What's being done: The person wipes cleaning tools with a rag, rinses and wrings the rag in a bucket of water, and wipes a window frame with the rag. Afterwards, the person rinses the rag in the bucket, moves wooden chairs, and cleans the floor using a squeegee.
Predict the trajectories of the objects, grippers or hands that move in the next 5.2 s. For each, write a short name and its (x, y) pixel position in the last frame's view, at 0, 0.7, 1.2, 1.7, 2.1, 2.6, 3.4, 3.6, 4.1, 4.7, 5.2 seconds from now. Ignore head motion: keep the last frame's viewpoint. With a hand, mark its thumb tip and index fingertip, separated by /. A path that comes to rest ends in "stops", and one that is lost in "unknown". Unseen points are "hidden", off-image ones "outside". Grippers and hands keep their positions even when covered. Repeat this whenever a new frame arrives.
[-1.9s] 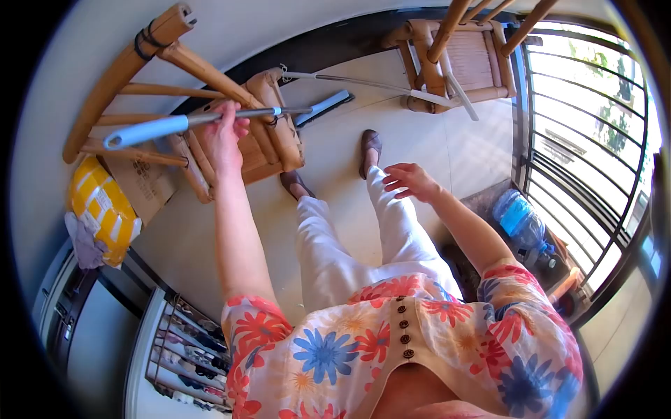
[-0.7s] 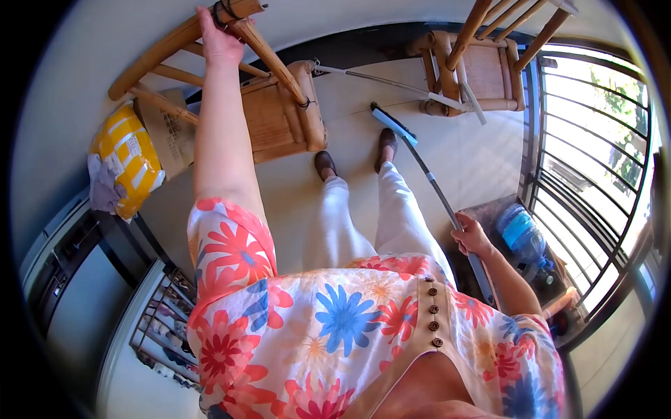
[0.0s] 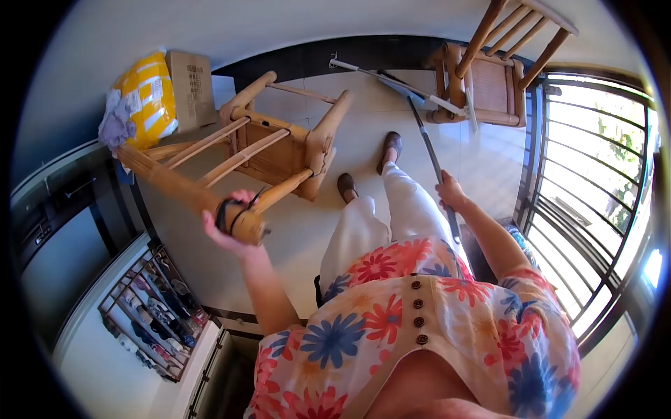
blue floor squeegee broom with metal handle: (427, 141) (357, 153) (401, 94) (289, 102) (258, 125) (265, 178) (249, 149) (233, 129) (283, 202) (323, 215) (410, 180)
wooden chair with black cord around its backrest: (257, 157) (244, 260) (251, 267) (248, 263) (248, 262) (242, 265) (246, 266) (246, 264) (244, 266) (245, 290) (233, 241)
left hand: (201, 214)/(237, 198) (206, 318)/(224, 307) (235, 298)/(245, 290) (253, 278)/(261, 272) (260, 274)/(264, 266) (256, 271)/(259, 264) (257, 269)/(258, 261) (261, 268)/(260, 261) (237, 275)/(243, 267) (209, 348)/(217, 342) (173, 321)/(186, 314)
right hand: (437, 187)/(438, 173) (406, 210)/(407, 188) (444, 124)/(446, 127) (321, 115)/(324, 120) (299, 134)/(302, 136) (306, 189)/(307, 176) (280, 170)/(274, 151) (265, 149)/(258, 139) (329, 226)/(321, 207) (375, 238)/(363, 221) (458, 222)/(446, 202)

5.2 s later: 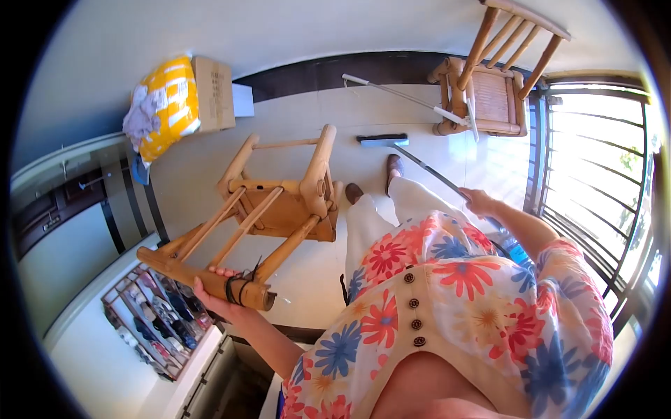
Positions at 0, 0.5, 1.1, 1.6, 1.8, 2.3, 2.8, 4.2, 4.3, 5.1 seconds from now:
blue floor squeegee broom with metal handle: (426, 168) (454, 174) (457, 178) (495, 203) (510, 205) (466, 236) (472, 217) (370, 255) (382, 213) (324, 219)
wooden chair with black cord around its backrest: (262, 215) (302, 120) (321, 81) (332, 82) stops
left hand: (196, 277)/(212, 271) (228, 71)/(240, 71) outside/(307, 0) (324, 27)/(317, 42) (332, 119)/(323, 123) (355, 162)/(349, 161) (366, 111)/(360, 110) (334, 126)/(332, 125) (324, 119)/(322, 118) (280, 110)/(279, 108)
right hand: (470, 203)/(458, 188) (482, 223)/(476, 207) (472, 234)/(472, 218) (492, 261)/(492, 252) (492, 238)/(496, 231) (459, 297)/(464, 281) (439, 263)/(448, 253) (317, 288)/(312, 285) (329, 257)/(326, 255) (267, 263)/(267, 263)

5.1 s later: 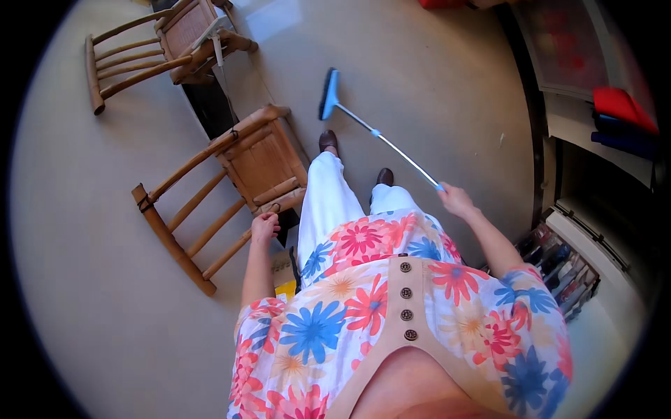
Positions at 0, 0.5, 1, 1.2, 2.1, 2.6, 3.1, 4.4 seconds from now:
blue floor squeegee broom with metal handle: (376, 134) (483, 190) (428, 74) (452, 69) (505, 158) (489, 70) (525, 97) (545, 75)
left hand: (276, 214)/(276, 215) (335, 221)/(333, 220) (329, 198)/(325, 198) (326, 165)/(323, 166) (412, 155)/(406, 156) (423, 144)/(416, 146) (438, 76)/(432, 80) (486, 86)/(479, 88)
right hand: (441, 191)/(441, 190) (508, 235)/(508, 233) (468, 127)/(465, 130) (483, 125)/(481, 132) (528, 206)/(527, 206) (518, 125)/(515, 126) (549, 144)/(545, 144) (557, 114)/(555, 119)

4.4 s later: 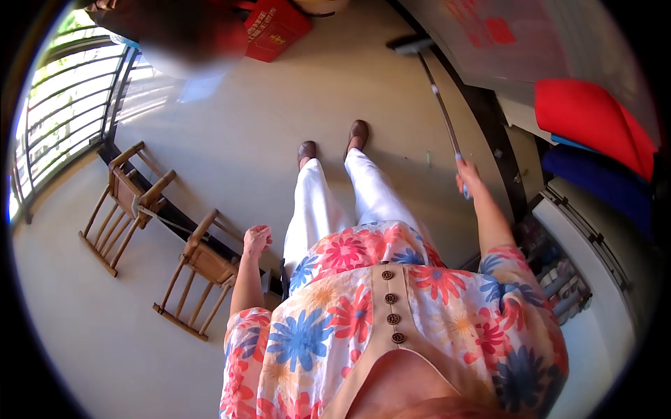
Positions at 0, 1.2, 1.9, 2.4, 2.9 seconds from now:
blue floor squeegee broom with metal handle: (436, 91) (433, 226) (387, 223) (456, 264) (431, 260)
left hand: (269, 229)/(270, 228) (281, 252)/(281, 249) (313, 283)/(312, 280) (368, 307)/(366, 305) (371, 317)/(369, 314)
right hand: (458, 159)/(455, 166) (440, 279)/(435, 285) (426, 262)/(425, 258) (476, 300)/(476, 294) (466, 284)/(467, 280)

